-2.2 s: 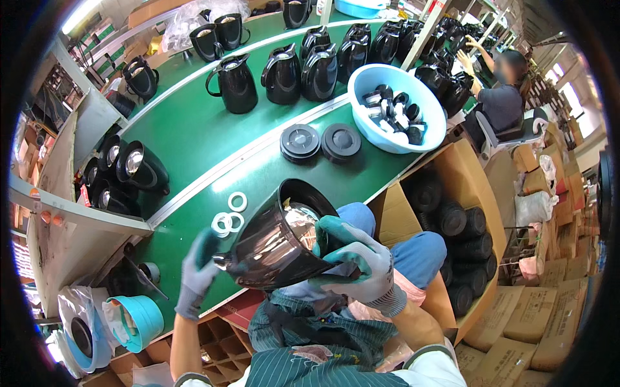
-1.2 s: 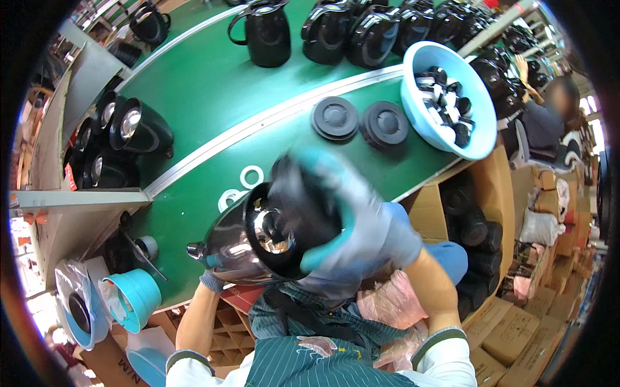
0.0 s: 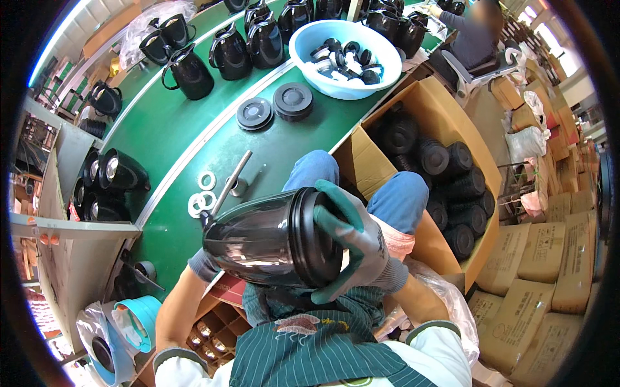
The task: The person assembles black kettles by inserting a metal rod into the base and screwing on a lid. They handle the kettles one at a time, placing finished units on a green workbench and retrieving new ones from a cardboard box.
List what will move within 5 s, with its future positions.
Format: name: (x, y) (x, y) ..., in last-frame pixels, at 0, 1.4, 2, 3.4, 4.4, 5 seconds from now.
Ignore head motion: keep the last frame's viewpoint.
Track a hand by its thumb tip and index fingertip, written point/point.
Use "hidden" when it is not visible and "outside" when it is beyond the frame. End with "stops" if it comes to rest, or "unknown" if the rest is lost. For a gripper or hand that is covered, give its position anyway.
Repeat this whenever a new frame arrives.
black kettle: (257, 239) (271, 234) (287, 230) (374, 216) (358, 225) (329, 251)
round black base lid: (320, 237) (340, 226) (354, 216) hidden hidden (338, 220)
metal T-handle socket wrench: (232, 182) (232, 182) (232, 182) (232, 182) (232, 182) (319, 185)
left hand: (243, 229)/(256, 217) (238, 219)/(244, 210) (251, 223)/(249, 203) (345, 266)/(346, 197) (293, 245)/(265, 182) (301, 215)/(303, 175)
right hand: (318, 293)/(322, 202) (344, 260)/(348, 182) (363, 240)/(353, 180) (392, 220)/(383, 203) (422, 204)/(392, 187) (378, 218)/(367, 184)

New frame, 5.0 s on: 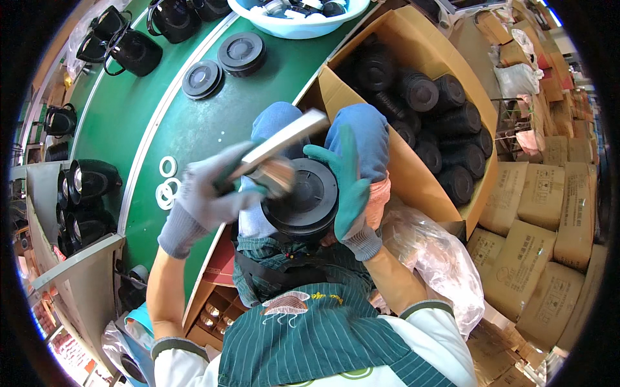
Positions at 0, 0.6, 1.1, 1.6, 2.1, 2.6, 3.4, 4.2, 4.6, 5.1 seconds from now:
black kettle: (298, 232) (307, 252) (307, 252) (307, 252) (307, 252) (307, 252) (307, 252) (215, 162) (132, 75) (149, 60)
round black base lid: (301, 194) (323, 204) (296, 217) (301, 218) (293, 200) (308, 220) (308, 220) (241, 88) hidden hidden
metal T-handle socket wrench: (271, 153) (316, 181) (295, 197) (313, 208) (296, 198) (292, 202) (271, 145) (205, 167) (188, 173) (188, 173)
left hand: (258, 195)/(250, 146) (307, 221)/(284, 174) (300, 145)/(312, 144) (394, 181)/(401, 184) (369, 145)/(367, 92) (298, 203)/(272, 179) (273, 164)/(256, 135) (214, 226)/(162, 192) (136, 83)/(111, 65) (105, 158)/(81, 158)
right hand: (350, 187)/(334, 139) (350, 118)/(316, 119) (351, 269)/(340, 261) (261, 291)/(258, 275) (265, 302)/(262, 280) (393, 114)/(350, 106) (330, 207)/(348, 153) (284, 111)/(274, 97) (244, 95)/(222, 107) (254, 110)/(228, 121)

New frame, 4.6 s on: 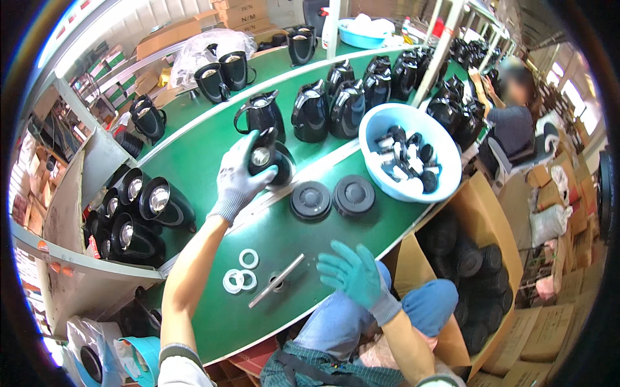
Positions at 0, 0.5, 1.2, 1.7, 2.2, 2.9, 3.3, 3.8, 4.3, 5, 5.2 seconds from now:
black kettle: (269, 161) (284, 145) stops
black kettle: (166, 203) (166, 202) (281, 285) (340, 295) (283, 321) (292, 323) (304, 346) (330, 347) (339, 343) (329, 344) (331, 336)
round black base lid: (355, 193) (355, 193) (355, 193) (355, 193) (354, 194) (338, 318) (358, 355) (393, 347) (402, 340) (400, 352) (406, 345)
left hand: (270, 172)/(254, 133) (195, 204)/(172, 185) (260, 329)/(267, 308) (270, 314)/(260, 276) (267, 314)/(283, 306) (294, 321)/(307, 308) (307, 343)/(319, 323) (297, 328)/(301, 316) (300, 335)/(303, 313) (290, 318)/(291, 302) (289, 306)/(289, 287)
right hand: (363, 247)/(336, 242) (366, 263)/(338, 258) (308, 322)/(297, 295) (374, 342)/(395, 307) (337, 224)/(361, 189) (340, 366)/(334, 303) outside/(362, 346) (387, 376)/(400, 313) (404, 363)/(396, 310) (393, 377)/(413, 327) (394, 374)/(416, 325)

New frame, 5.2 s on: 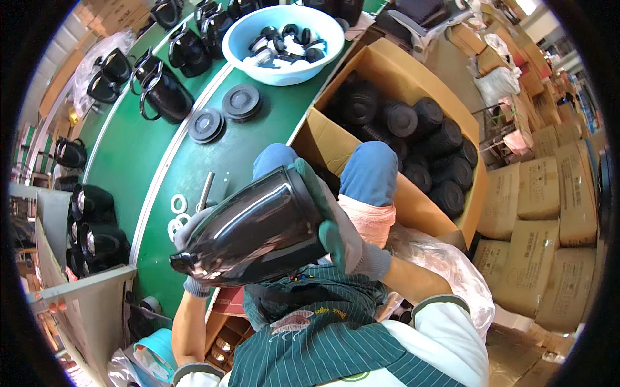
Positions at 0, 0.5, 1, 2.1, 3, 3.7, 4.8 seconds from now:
black kettle: (250, 230) (329, 202) (372, 204) (310, 238) (312, 257) stops
round black base lid: (308, 201) hidden hidden (307, 208) (314, 224) (304, 228) hidden
metal T-handle socket wrench: (205, 193) (205, 193) (205, 193) (199, 185) (310, 206) (310, 211) (298, 192)
left hand: (212, 222)/(209, 206) (284, 216)/(284, 173) (320, 254)/(319, 175) (200, 202)/(187, 190) (306, 238)/(283, 204) (318, 177)/(335, 158) (327, 227)/(292, 188)
right hand: (313, 243)/(307, 173) (355, 174)/(331, 164) (376, 184)/(360, 176) (312, 203)/(307, 165) (326, 161)/(300, 152) (323, 300)/(332, 285) (309, 153)/(289, 155)

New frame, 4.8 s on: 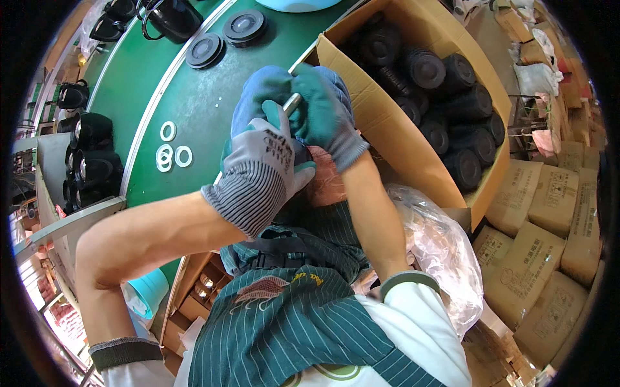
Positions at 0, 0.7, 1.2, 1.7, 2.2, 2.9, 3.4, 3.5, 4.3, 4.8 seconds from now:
black kettle: (277, 205) (277, 205) (279, 143) (140, 94) (140, 36) stops
black kettle: (93, 131) (93, 131) (93, 131) (93, 131) (93, 131) (135, 111) (206, 152) (204, 152) (220, 172) (194, 182)
round black base lid: hidden (279, 163) (294, 109) hidden hidden hidden hidden hidden hidden hidden
round black base lid: (244, 26) (244, 26) (244, 26) (244, 26) (244, 26) (244, 26) (244, 26) (244, 26) (207, 32) (193, 153)
metal T-handle socket wrench: (276, 124) (227, 93) (186, 139) (181, 146) stops
left hand: (303, 169)/(267, 119) (237, 110)/(224, 75) (200, 159)/(173, 134) (135, 129)/(113, 122) (121, 50)/(105, 50) (111, 156)/(106, 139) (182, 201)/(155, 171) (170, 182)/(156, 163) (204, 191)/(217, 190) (222, 197)/(218, 153)
right hand: (293, 80)/(271, 81) (298, 180)/(313, 123) (294, 171)/(324, 103) (256, 68)/(219, 85) unknown

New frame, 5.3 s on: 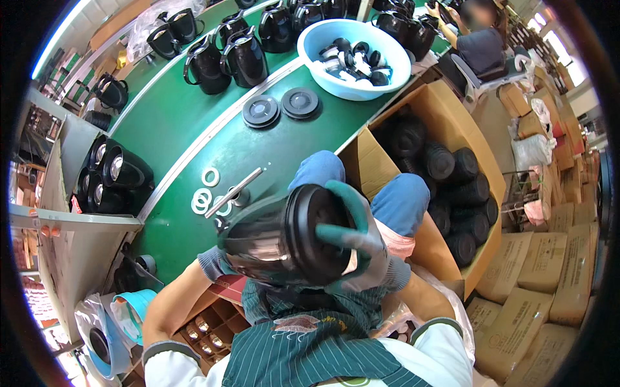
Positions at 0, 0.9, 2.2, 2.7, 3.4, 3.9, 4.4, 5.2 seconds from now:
black kettle: (263, 240) (300, 219) (300, 217) (318, 223) (372, 237) (370, 231) (360, 244) (361, 241)
round black base lid: (320, 234) (356, 208) (362, 215) (374, 216) hidden hidden hidden hidden
left hand: (257, 233)/(272, 214) (249, 210)/(250, 191) (250, 199)/(248, 181) (266, 206)/(269, 184) (326, 280)/(342, 200) (370, 290)/(350, 250) (367, 277)/(350, 242) (243, 201)/(230, 172)
right hand: (324, 285)/(316, 232) (355, 194)/(339, 179) (363, 233)/(363, 179) (379, 239)/(372, 197) (361, 232)/(391, 212) (357, 255)/(374, 226) (362, 254)/(367, 226) (398, 238)/(389, 202)

